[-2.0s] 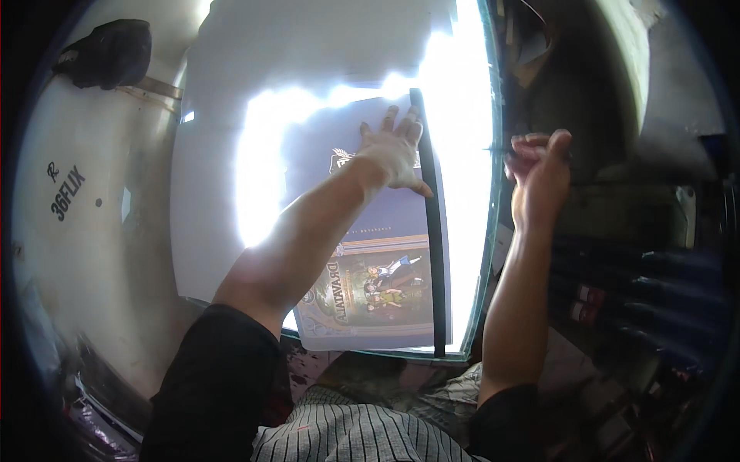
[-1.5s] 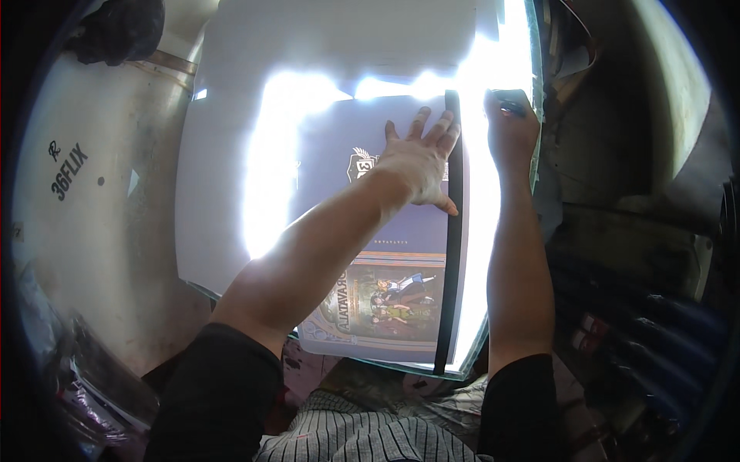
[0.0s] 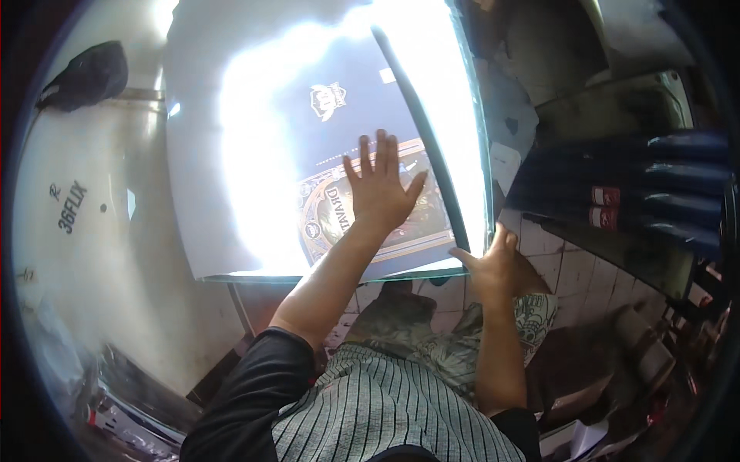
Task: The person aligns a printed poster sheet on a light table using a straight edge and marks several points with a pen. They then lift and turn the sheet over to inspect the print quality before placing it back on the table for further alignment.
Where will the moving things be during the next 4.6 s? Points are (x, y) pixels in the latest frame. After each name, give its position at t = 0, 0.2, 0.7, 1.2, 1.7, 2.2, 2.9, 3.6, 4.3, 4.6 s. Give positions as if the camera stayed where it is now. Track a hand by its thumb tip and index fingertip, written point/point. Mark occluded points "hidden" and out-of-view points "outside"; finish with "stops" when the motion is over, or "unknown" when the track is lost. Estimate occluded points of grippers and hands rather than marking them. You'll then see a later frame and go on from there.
long black straight edge: (432, 139) (446, 140) (425, 163) (374, 181) (380, 180) (373, 183) (375, 187) (376, 187) (379, 187) (371, 185)
dark pen: hidden (503, 249) (502, 286) hidden hidden hidden hidden hidden hidden hidden
left hand: (421, 174)/(389, 136) (416, 184)/(397, 141) (371, 203)/(385, 162) (322, 131)/(306, 103) unknown
right hand: (456, 248)/(501, 219) (482, 249)/(501, 240) (481, 280)/(477, 274) (438, 282)/(445, 256) (434, 279)/(441, 255) (430, 281)/(437, 253) (431, 284)/(432, 254) stops

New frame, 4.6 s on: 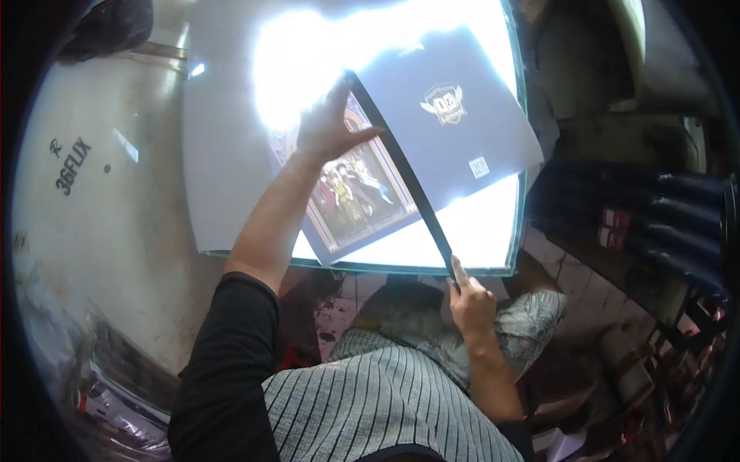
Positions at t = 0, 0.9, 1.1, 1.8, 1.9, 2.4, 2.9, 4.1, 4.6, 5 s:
dark pen: hidden hidden hidden (513, 173) (467, 120) (390, 60) (489, 282) (453, 269) stops
left hand: (381, 130)/(350, 76) (387, 133)/(354, 80) (387, 136)/(353, 79) (399, 149)/(356, 78) (397, 152)/(355, 81) (396, 151)/(354, 81) (396, 148)/(354, 79) (362, 118)/(345, 83) unknown
right hand: (450, 279)/(455, 249) (453, 283)/(459, 253) (454, 283)/(459, 253) (545, 157)/(518, 157) (479, 108)/(464, 112) (364, 61)/(373, 60) (474, 277)/(479, 273) (447, 285)/(441, 266) stops

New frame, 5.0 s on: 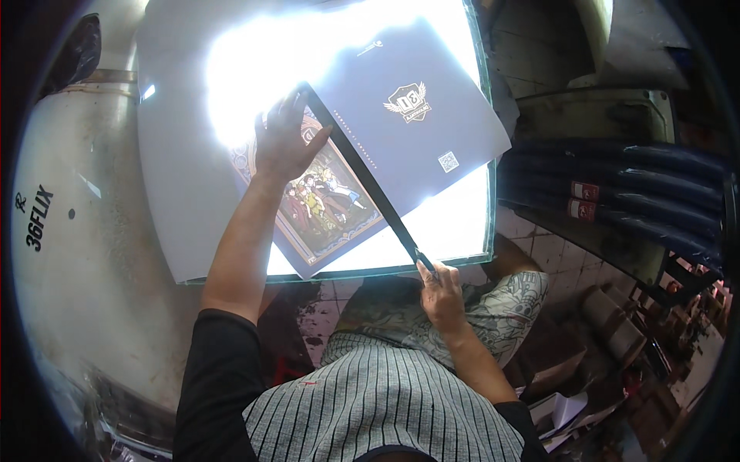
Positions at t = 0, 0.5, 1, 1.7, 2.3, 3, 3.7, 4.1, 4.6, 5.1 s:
long black straight edge: (369, 179) (368, 179) (372, 180) (371, 180) (368, 179) (369, 170) (365, 168) (360, 172) (365, 164) (365, 163)
dark pen: (428, 264) (434, 264) (439, 258) (436, 257) (468, 227) (337, 69) (441, 236) (431, 235) (437, 235) (439, 236)
left hand: (330, 126)/(304, 89) (340, 142)/(304, 89) (336, 141)/(304, 85) (339, 142)/(301, 89) (344, 149)/(300, 91) (351, 151)/(307, 86) (346, 154)/(303, 90) (342, 150)/(294, 91) (344, 139)/(303, 93) (337, 127)/(300, 91)
right hand: (429, 278)/(420, 260) (430, 279)/(426, 255) (434, 278)/(431, 252) (432, 273)/(430, 254) (434, 275)/(448, 224) (321, 67)/(318, 65) (412, 245)/(428, 220) (406, 242)/(417, 223) (413, 241)/(425, 231) (416, 241)/(426, 233)

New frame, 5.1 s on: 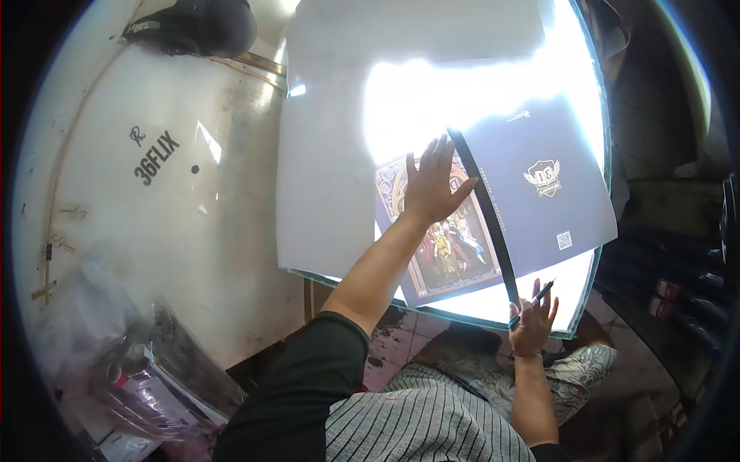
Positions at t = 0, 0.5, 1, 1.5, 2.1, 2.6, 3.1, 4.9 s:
blue printed poster sheet with white back: (488, 208) (488, 205) (482, 197) (484, 196) (495, 201) (497, 204) (498, 201) (445, 10)
long black straight edge: (490, 219) (488, 217) (484, 218) (493, 230) (493, 230) (498, 232) (503, 244) hidden
dark pen: (533, 303) (531, 301) (525, 301) (533, 297) (484, 129) (508, 182) (557, 330) hidden
left hand: (475, 180)/(448, 137) (473, 180)/(454, 141) (475, 209)/(448, 136) (482, 213)/(449, 136) (483, 216)/(455, 137) (488, 216)/(460, 138) (484, 178)/(451, 142) (464, 14)/outside
right hand: (512, 301)/(523, 297) (511, 300)/(521, 296) (506, 300)/(515, 292) (511, 301)/(523, 288) (465, 131)/(467, 124) (496, 179)/(496, 171) (528, 335)/(546, 322) (586, 352)/(597, 340)

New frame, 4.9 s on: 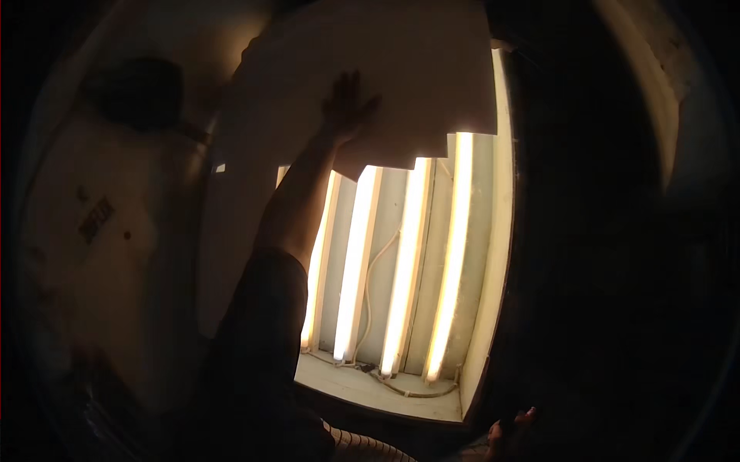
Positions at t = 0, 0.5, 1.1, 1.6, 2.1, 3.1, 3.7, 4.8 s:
blue printed poster sheet with white back: (376, 87) (362, 106) stops
blue printed poster sheet with white back: (237, 243) (249, 274) (335, 297) (376, 294) (383, 296) (374, 292) stops
long black straight edge: hidden hidden (506, 272) (485, 303) (460, 315) (446, 289) (441, 296) (441, 296)
dark pen: hidden hidden (503, 400) (503, 407) (481, 416) (479, 382) (469, 402) (466, 403)
left hand: (383, 95)/(358, 68) (266, 295)/(243, 274) (284, 288)/(265, 263) (411, 341)/(408, 301) (423, 251)/(416, 215) (433, 215)/(427, 177) stops
right hand: (493, 428)/(507, 415) (488, 416)/(502, 403) (475, 405)/(490, 397) (469, 410)/(485, 400) (440, 418)/(456, 407) (446, 387)/(455, 373) (443, 409)/(445, 392) (443, 409)/(443, 396)

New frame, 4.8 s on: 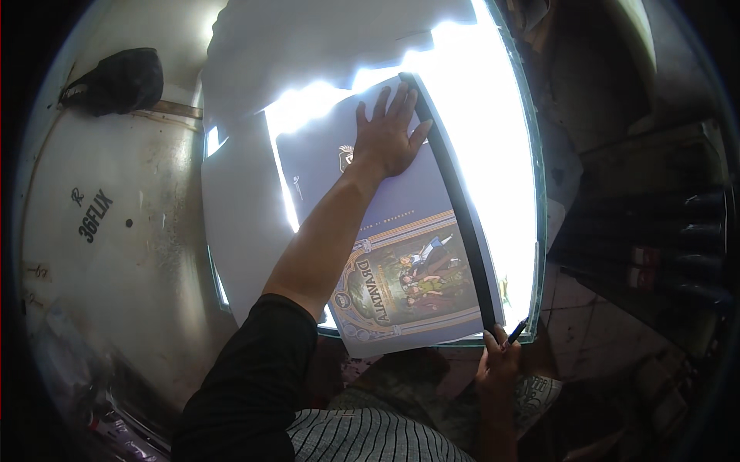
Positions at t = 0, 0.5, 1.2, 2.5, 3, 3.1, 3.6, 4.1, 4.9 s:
blue printed poster sheet with white back: (379, 217) (380, 219) hidden hidden (375, 227) (365, 221) (378, 217) stops
long black straight edge: (461, 208) (461, 210) (453, 223) (455, 225) (458, 224) (449, 217) (460, 209) stops
dark pen: (513, 336) (511, 338) (515, 340) (527, 336) (528, 333) (526, 328) (532, 338) stops

